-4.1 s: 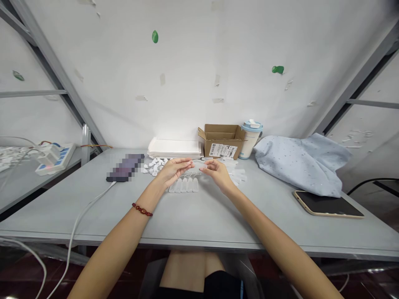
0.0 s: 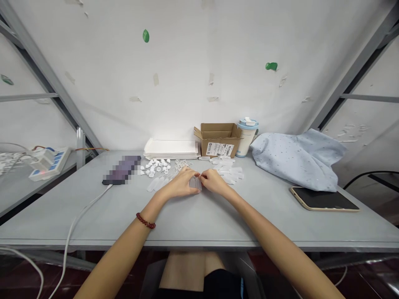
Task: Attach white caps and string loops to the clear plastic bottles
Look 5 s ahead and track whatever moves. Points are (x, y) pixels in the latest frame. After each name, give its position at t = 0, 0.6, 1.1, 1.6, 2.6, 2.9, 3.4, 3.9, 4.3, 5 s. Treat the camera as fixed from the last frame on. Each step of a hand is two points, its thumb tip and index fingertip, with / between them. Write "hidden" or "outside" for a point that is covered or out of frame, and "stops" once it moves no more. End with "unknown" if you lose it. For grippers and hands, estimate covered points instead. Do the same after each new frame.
small clear plastic bottle: hidden hidden hidden hidden (214, 168) (214, 168) (212, 167) (199, 168) stops
left hand: (199, 191)/(202, 178) (198, 192)/(202, 178) (180, 168)/(183, 165) (174, 171)/(180, 168) (173, 163)/(180, 159) (175, 164)/(182, 160) (179, 167)/(186, 163) (187, 171)/(194, 168) (190, 172)/(197, 170) (191, 171)/(200, 169)
right hand: (201, 177)/(201, 185) (203, 178)/(201, 185) (205, 176)/(204, 183) (220, 170)/(213, 168) (220, 171)/(215, 165) (219, 171)/(214, 165) (214, 170)/(210, 167) (202, 171)/(199, 169) (201, 171)/(198, 164) (200, 169)/(199, 168)

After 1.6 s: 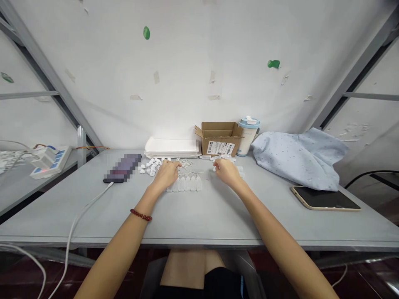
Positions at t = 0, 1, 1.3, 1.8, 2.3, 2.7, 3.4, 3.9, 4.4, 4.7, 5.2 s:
small clear plastic bottle: hidden (215, 167) (215, 167) (213, 166) (200, 167) stops
left hand: (174, 170)/(181, 167) (174, 162)/(181, 158) (175, 163)/(183, 159) (180, 165)/(186, 162) (188, 169)/(195, 167) (191, 171)/(198, 169) (192, 170)/(201, 168) (199, 171)/(200, 162) (202, 178)/(202, 162) (200, 176)/(202, 161) (201, 173)/(204, 162)
right hand: (220, 169)/(214, 167) (221, 170)/(216, 164) (220, 170)/(215, 164) (215, 169)/(211, 166) (202, 170)/(200, 168) (202, 170)/(198, 163) (201, 168)/(200, 167) (202, 162)/(200, 167) (201, 163)/(197, 167) (200, 165)/(199, 164) (201, 164)/(200, 163)

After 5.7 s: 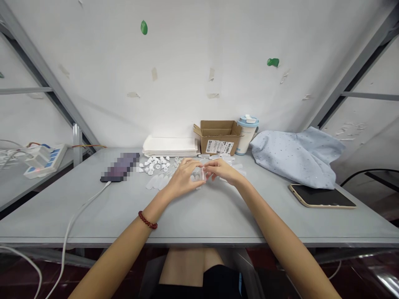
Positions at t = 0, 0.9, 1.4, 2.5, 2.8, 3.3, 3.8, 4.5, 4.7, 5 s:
small clear plastic bottle: (202, 174) (204, 181) stops
small clear plastic bottle: hidden hidden hidden (223, 176) (222, 168) (214, 158) (210, 158) (204, 158) stops
left hand: (203, 180)/(205, 168) (206, 189)/(207, 180) (204, 189)/(206, 179) (175, 170)/(185, 167) (174, 166)/(184, 158) (172, 164)/(181, 155) (176, 164)/(183, 158) (187, 162)/(191, 156) (189, 163)/(192, 158) (190, 164)/(193, 159)
right hand: (204, 170)/(203, 174) (206, 179)/(206, 183) (206, 180)/(204, 182) (229, 183)/(222, 176) (220, 173)/(217, 168) (216, 159)/(216, 156) (212, 162)/(213, 160) (208, 163)/(211, 162) stops

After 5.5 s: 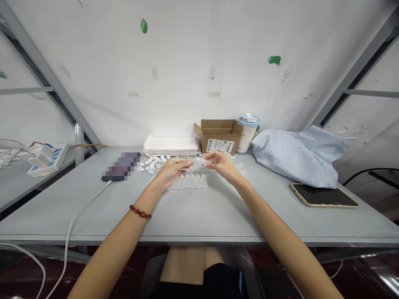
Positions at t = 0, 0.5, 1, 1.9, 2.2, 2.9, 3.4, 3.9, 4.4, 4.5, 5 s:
small clear plastic bottle: (200, 160) (197, 165) (197, 166) (202, 167) (204, 170) (209, 178) (209, 180) stops
left hand: (193, 162)/(193, 164) (194, 164)/(194, 163) (196, 164)/(194, 170) (205, 174)/(204, 159) (207, 177)/(208, 163) (212, 185)/(212, 174) (212, 186)/(213, 180) (210, 185)/(213, 179) (209, 180)/(210, 174) (199, 170)/(202, 168) (175, 168)/(182, 169)
right hand: (204, 165)/(206, 160) (200, 171)/(201, 164) (198, 170)/(199, 165) (202, 164)/(200, 166) (204, 167)/(202, 170) (208, 176)/(211, 180) (209, 178)/(209, 179) (209, 179)/(210, 180) (209, 179)/(211, 182) (209, 177)/(212, 180) (223, 161)/(220, 163)

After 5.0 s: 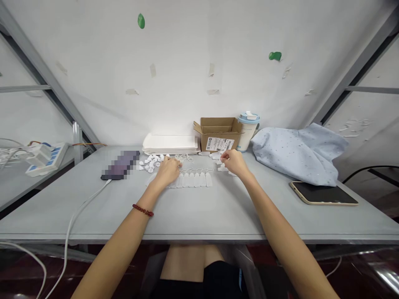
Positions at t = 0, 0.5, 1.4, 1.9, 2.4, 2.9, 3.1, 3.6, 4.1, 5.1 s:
small clear plastic bottle: hidden (218, 157) (202, 155) (198, 164) (201, 165) (201, 165) (201, 165) (206, 166) (212, 175) (213, 178)
left hand: (175, 167)/(182, 167) (174, 162)/(182, 154) (174, 159)/(183, 148) (193, 161)/(194, 158) (197, 164)/(201, 161) (197, 165)/(203, 163) (197, 165)/(204, 161) (210, 171)/(211, 160) (216, 181)/(216, 170) (215, 187)/(214, 176)
right hand: (223, 159)/(220, 161) (223, 160)/(219, 156) (211, 156)/(206, 155) (204, 169)/(201, 165) (204, 170)/(200, 163) (205, 169)/(201, 159) (205, 167)/(202, 160) (208, 166)/(209, 162) (218, 171)/(216, 175) (218, 174)/(218, 180)

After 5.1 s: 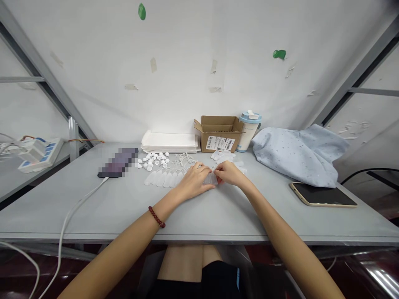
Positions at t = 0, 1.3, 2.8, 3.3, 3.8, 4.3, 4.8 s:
small clear plastic bottle: hidden (215, 157) (215, 162) (207, 166) stops
left hand: (215, 186)/(214, 175) (191, 163)/(194, 166) (197, 166)/(202, 164) (198, 166)/(204, 165) (200, 167)/(206, 167) (202, 168)/(206, 166) (210, 174)/(208, 159)
right hand: (218, 174)/(218, 180) (220, 160)/(215, 156) (217, 166)/(214, 163) (209, 172)/(207, 163) (209, 172)/(204, 163) (207, 170)/(204, 164) (208, 165)/(203, 161)

